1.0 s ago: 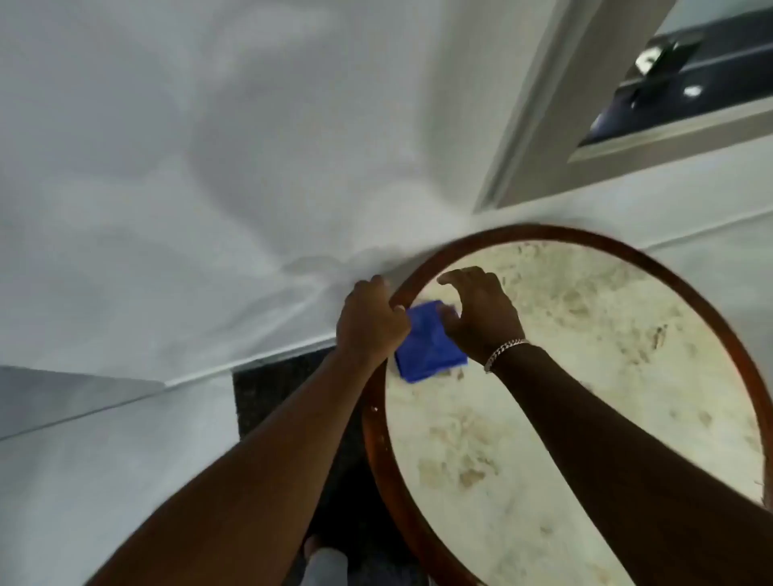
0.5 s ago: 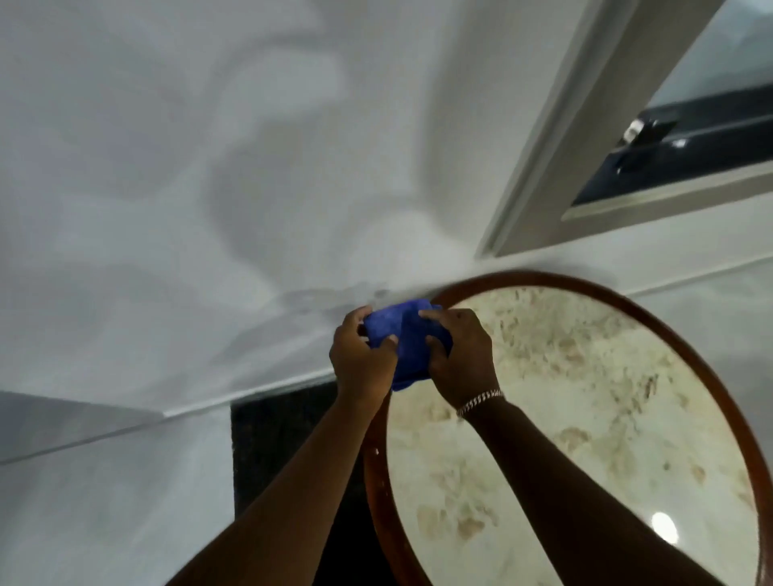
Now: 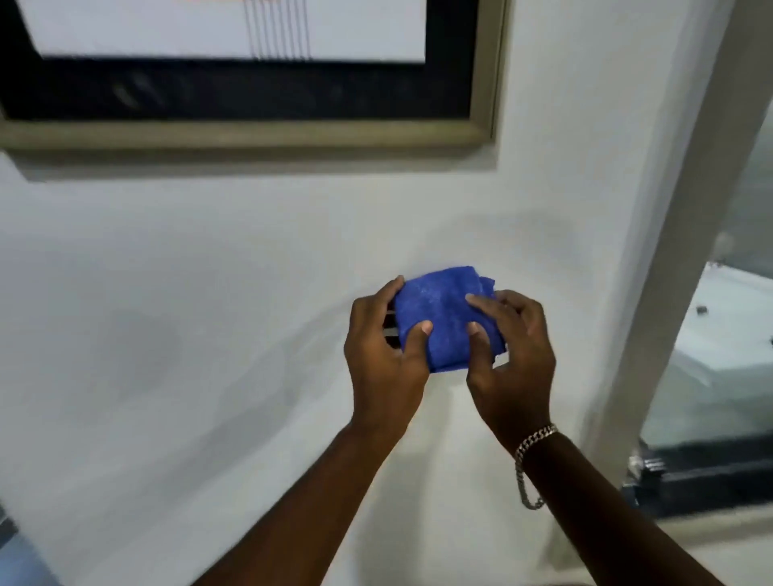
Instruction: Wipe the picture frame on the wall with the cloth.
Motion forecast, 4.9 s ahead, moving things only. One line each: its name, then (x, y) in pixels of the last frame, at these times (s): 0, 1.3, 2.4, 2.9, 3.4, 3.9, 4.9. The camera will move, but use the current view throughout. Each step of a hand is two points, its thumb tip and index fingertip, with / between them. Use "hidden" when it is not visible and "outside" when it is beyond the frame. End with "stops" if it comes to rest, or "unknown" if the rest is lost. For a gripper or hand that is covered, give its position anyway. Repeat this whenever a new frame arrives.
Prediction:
folded blue cloth: (447, 318) (359, 95) (268, 106) (186, 85) (84, 90) (69, 101) (351, 103)
left hand: (423, 321)/(399, 282) outside outside outside outside outside (330, 142)/(295, 93)
right hand: (480, 324)/(479, 298) (336, 106)/(364, 68) (231, 125)/(256, 92) (116, 92)/(149, 55) (13, 103)/(34, 63) outside/(27, 85) (367, 124)/(395, 33)

